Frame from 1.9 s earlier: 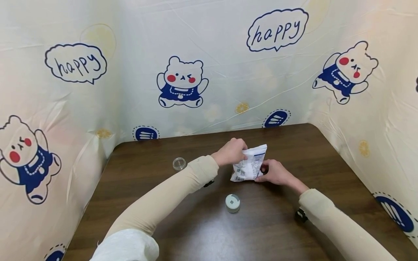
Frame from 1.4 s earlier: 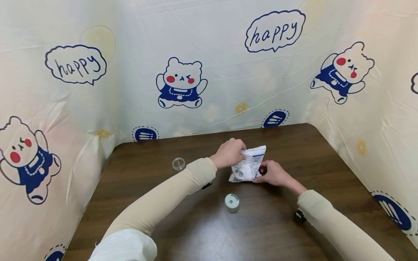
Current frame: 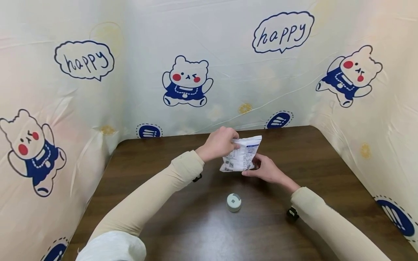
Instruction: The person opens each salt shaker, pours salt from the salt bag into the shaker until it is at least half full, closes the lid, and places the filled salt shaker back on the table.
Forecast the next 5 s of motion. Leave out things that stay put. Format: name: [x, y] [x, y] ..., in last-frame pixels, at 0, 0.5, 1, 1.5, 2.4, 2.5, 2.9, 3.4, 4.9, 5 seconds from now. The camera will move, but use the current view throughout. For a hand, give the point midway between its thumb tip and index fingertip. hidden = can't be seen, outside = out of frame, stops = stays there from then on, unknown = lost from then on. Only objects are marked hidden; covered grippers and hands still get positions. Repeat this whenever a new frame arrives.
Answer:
white and blue salt bag: [240, 154] [233, 152] [229, 150] [227, 142] [226, 141] [226, 141] [223, 142] [219, 144] [207, 146] [207, 146]
left hand: [234, 145] [226, 142] [222, 139] [220, 132] [218, 129] [216, 130] [213, 133] [209, 132] [187, 140] [186, 140]
right hand: [238, 166] [231, 163] [227, 160] [223, 159] [219, 153] [219, 152] [218, 151] [216, 153] [208, 155] [208, 155]

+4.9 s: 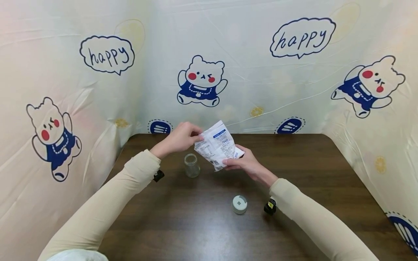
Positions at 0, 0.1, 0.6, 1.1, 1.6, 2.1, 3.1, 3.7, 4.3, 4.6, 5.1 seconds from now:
white and blue salt bag: [218, 146] [218, 146] [215, 146] [214, 147] [213, 147] [212, 146] [210, 145] stops
left hand: [199, 139] [198, 139] [195, 140] [191, 143] [190, 145] [188, 144] [186, 145] stops
right hand: [219, 155] [218, 155] [217, 155] [216, 155] [216, 154] [214, 153] [213, 150] stops

